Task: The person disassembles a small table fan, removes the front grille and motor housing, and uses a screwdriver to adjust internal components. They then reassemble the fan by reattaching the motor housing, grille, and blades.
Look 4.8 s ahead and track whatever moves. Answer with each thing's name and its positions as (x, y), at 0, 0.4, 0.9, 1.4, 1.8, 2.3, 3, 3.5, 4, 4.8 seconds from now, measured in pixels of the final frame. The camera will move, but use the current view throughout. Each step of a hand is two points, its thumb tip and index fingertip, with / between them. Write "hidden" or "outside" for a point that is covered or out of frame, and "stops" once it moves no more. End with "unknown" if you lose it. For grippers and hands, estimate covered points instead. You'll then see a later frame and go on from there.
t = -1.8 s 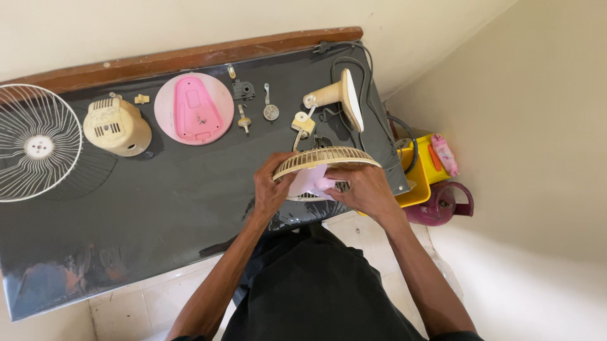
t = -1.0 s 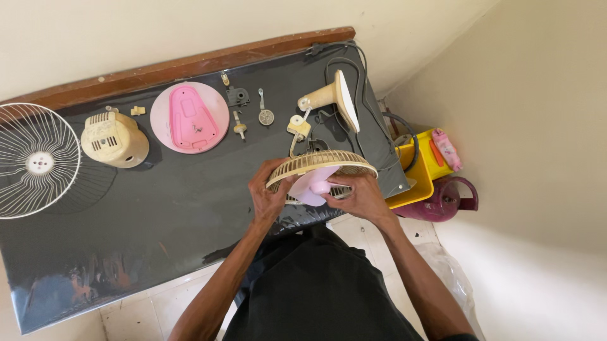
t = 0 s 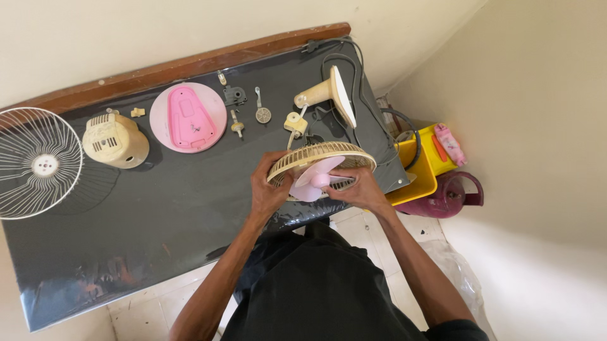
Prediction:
pink three-blade fan propeller: (319, 180) (319, 178) (321, 178) (322, 177) (323, 176) (323, 172) (322, 167) (320, 175) stops
left hand: (289, 170)/(288, 153) (287, 169)/(288, 153) (290, 160)/(292, 148) (292, 157)/(293, 145) (306, 167)/(293, 148) (297, 156)/(293, 145) (285, 148)/(290, 139) (280, 159)/(286, 149) stops
right hand: (324, 192)/(323, 172) (326, 190)/(326, 173) (337, 181)/(333, 175) (349, 193)/(346, 179) (343, 167)/(359, 153) (350, 181)/(335, 160) (334, 206)/(334, 182) (325, 169)/(343, 143) (333, 163)/(344, 149) (315, 187)/(351, 154)

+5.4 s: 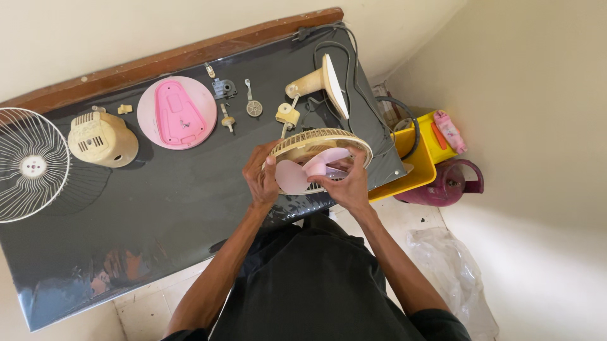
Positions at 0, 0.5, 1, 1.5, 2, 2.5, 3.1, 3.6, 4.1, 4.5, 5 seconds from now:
cream rear fan grille with motor: (319, 158) (318, 156) (316, 156) (317, 155) (317, 156) (317, 156) (314, 151) (296, 143) (290, 148) (288, 155) (278, 174)
pink three-blade fan propeller: (314, 170) (314, 166) (313, 166) (315, 165) (314, 164) (315, 166) (314, 157) (296, 150) (291, 158) (290, 165) (281, 186)
left hand: (271, 154)/(279, 142) (270, 154)/(277, 141) (268, 153)/(276, 140) (270, 153)/(278, 141) (271, 151)/(279, 140) (269, 153)/(278, 140) (262, 152)/(263, 135) (239, 146)/(241, 132) (232, 154)/(231, 151) (227, 161)/(228, 162) (226, 174)/(221, 177)
right hand: (310, 179)/(344, 148) (309, 172)/(344, 142) (307, 172)/(344, 139) (325, 176)/(339, 162) (353, 173)/(352, 180) (354, 158)/(353, 156) (356, 158)/(353, 154) (341, 155)/(338, 151) (338, 161)/(335, 154) (342, 162)/(339, 148) (334, 182)/(329, 168)

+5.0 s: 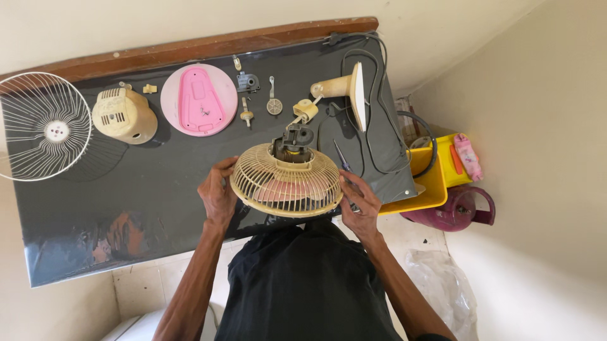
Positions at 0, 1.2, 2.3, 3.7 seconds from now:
cream rear fan grille with motor: (286, 176) (271, 173) (281, 174) (281, 174)
pink three-blade fan propeller: (287, 189) (270, 183) (280, 180) (280, 180)
left hand: (235, 168)/(230, 171) (227, 169)/(225, 159) (227, 177)/(228, 168) (232, 178)/(231, 167)
right hand: (341, 193)/(339, 179) (316, 201)/(316, 189) (328, 194)/(328, 180) (331, 188)/(329, 177)

